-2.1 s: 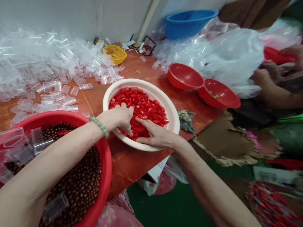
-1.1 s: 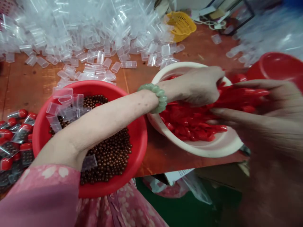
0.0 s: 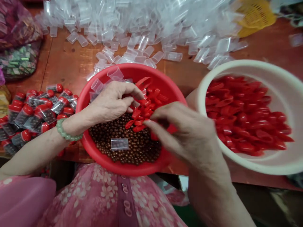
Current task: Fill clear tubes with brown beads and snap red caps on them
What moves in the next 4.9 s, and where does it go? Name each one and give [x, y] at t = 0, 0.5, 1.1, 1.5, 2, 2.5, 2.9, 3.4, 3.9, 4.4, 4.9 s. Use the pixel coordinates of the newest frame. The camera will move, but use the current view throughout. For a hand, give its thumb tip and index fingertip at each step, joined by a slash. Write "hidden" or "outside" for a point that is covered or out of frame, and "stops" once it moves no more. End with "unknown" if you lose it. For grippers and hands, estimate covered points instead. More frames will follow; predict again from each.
bunch of red caps: [146, 108] [142, 103] stops
clear plastic tube: [119, 144] [120, 142] [118, 137] [116, 132] [115, 123] [117, 117] [109, 114] [114, 113] [106, 111] [111, 113] [112, 113]
red cap: hidden hidden hidden hidden hidden [129, 120] [142, 106] [130, 110] [117, 111] [134, 85] [118, 101]
left hand: [130, 101]/[144, 104] [112, 124]/[118, 125] [115, 123]/[122, 121] [115, 131]/[122, 109] [117, 132]/[122, 125] [120, 123]/[125, 118] [119, 119]/[119, 115] [131, 119]/[126, 110] [119, 120]/[117, 107] [104, 112]/[125, 102] [120, 119]/[126, 114]
right hand: [145, 123]/[144, 122] [127, 146]/[123, 146] [116, 144]/[110, 141] [118, 139]/[110, 131] [139, 127]/[133, 110] [134, 121]/[128, 122] [137, 109]/[136, 107] [134, 88]/[134, 91] [121, 117]/[108, 97] [131, 87]/[132, 83] [119, 101]/[114, 95]

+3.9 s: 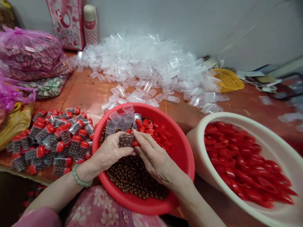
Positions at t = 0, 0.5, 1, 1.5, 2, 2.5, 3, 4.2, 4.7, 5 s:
clear plastic tube: [125, 141] [134, 145] [134, 144] [132, 142] [135, 143] [130, 140] [131, 139] [127, 138] [126, 137] [126, 140]
red cap: [135, 143] [154, 126] [137, 135] [145, 129] [155, 128] [146, 131] [146, 130] [146, 129] [144, 131] [135, 133]
left hand: [139, 152]/[135, 139] [128, 144]/[145, 137] [142, 153]/[144, 147] [140, 146]/[141, 143] [138, 147]/[145, 144] [138, 150]/[143, 147] [137, 148]/[142, 146] [133, 144]/[137, 142] [133, 144]/[136, 143] [133, 145]/[136, 146]
right hand: [137, 148]/[129, 129] [152, 128]/[152, 124] [139, 135]/[134, 129] [148, 131]/[145, 124] [154, 128]/[153, 121] [146, 133]/[145, 125] [146, 133]/[145, 124] [148, 133]/[142, 126] [146, 138]/[140, 130] [138, 136]/[132, 130]

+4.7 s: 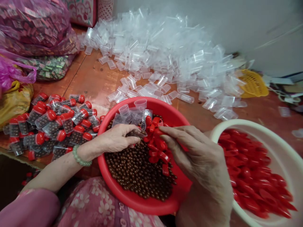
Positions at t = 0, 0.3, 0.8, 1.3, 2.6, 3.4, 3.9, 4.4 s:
clear plastic tube: [136, 134] [136, 137] [138, 135] [136, 135] [138, 141] [134, 140] [137, 144] hidden
red cap: [160, 130] [149, 132] [159, 130] [142, 129] [146, 130] [138, 131] [139, 134] hidden
left hand: [142, 142]/[145, 141] [142, 144]/[145, 144] [141, 142]/[146, 142] [141, 143]/[143, 143] [150, 134]/[148, 146] [139, 116]/[149, 131] [141, 121]/[150, 134] [132, 127]/[137, 129]
right hand: [161, 138]/[156, 128] [152, 134]/[146, 127] [161, 137]/[154, 129] [145, 131]/[143, 123] [131, 142]/[143, 122] [126, 142]/[135, 123] [127, 146]/[135, 124] unknown

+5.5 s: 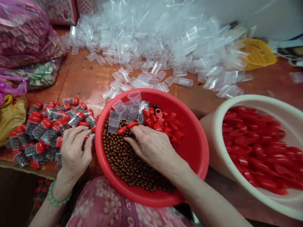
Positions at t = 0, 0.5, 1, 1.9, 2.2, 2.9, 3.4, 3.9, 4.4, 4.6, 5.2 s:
clear plastic tube: [114, 122] [114, 124] [124, 139] hidden hidden [137, 148] [133, 149] [127, 144] [127, 136] [129, 133] [132, 131]
clear plastic tube: [123, 114] [121, 119] [133, 138] hidden hidden [144, 153] [141, 152] stops
red cap: hidden hidden hidden [141, 123] [141, 123] [141, 123] [141, 123] [134, 125] [150, 117] [160, 130] [158, 135]
left hand: [90, 136]/[91, 131] [107, 138]/[104, 129] [123, 145]/[123, 134] [123, 152]/[129, 150] [129, 147]/[131, 154] [139, 156]/[150, 150] [137, 161]/[145, 149] [132, 155]/[136, 143] [135, 145]/[138, 138] [142, 138]/[142, 134] [154, 138]/[147, 133]
right hand: [127, 136]/[131, 136] [114, 123]/[117, 121] [124, 153]/[120, 133] [160, 158]/[152, 159] [147, 154]/[139, 155] [144, 154]/[141, 149] [142, 157]/[138, 152] [136, 131]/[133, 131] [144, 126]/[140, 118] [155, 126]/[155, 107] [160, 126]/[163, 105]

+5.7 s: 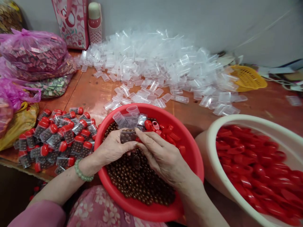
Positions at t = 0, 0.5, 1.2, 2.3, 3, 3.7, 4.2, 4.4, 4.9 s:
clear plastic tube: [127, 136] [128, 138] [130, 137] [125, 138] [131, 139] [128, 138] [137, 140] [142, 134] [129, 137]
red cap: [139, 137] [154, 135] [152, 129] [121, 131] [131, 129] [130, 129] [141, 132] [148, 125] [132, 127]
left hand: [146, 145]/[138, 142] [128, 139]/[145, 138] [139, 147]/[143, 142] [135, 144]/[134, 150] [120, 117]/[129, 126] [128, 123]/[139, 138] [124, 116]/[142, 132] [120, 115]/[138, 130] [125, 115]/[145, 128]
right hand: [140, 145]/[131, 128] [154, 136]/[150, 124] [149, 132]/[153, 126] [119, 149]/[125, 126] [127, 139]/[141, 119] [121, 142]/[128, 123] [135, 139]/[160, 119] [132, 137]/[155, 116] [122, 141]/[129, 121]

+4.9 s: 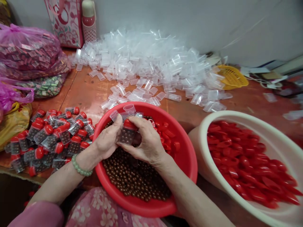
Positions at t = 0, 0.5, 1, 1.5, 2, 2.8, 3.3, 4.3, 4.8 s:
clear plastic tube: [127, 136] [127, 134] [143, 127] [130, 130] [130, 132] [126, 130] [124, 128] [132, 135] [128, 136]
red cap: [130, 125] [130, 124] [152, 116] [133, 120] [136, 123] [130, 119] [127, 118] [134, 123] [130, 126]
left hand: [123, 114]/[142, 126] [126, 114]/[145, 125] [119, 115]/[137, 128] [128, 119]/[140, 132] [135, 141]/[139, 136] [134, 140]/[136, 130] [130, 136]/[133, 130] [137, 150]/[142, 134] [137, 139]/[140, 136]
right hand: [120, 140]/[126, 119] [120, 141]/[126, 118] [128, 131]/[144, 111] [119, 138]/[130, 114] [122, 150]/[132, 116] [142, 124]/[139, 110] [140, 121]/[133, 114] [124, 143]/[130, 118] [123, 141]/[126, 122]

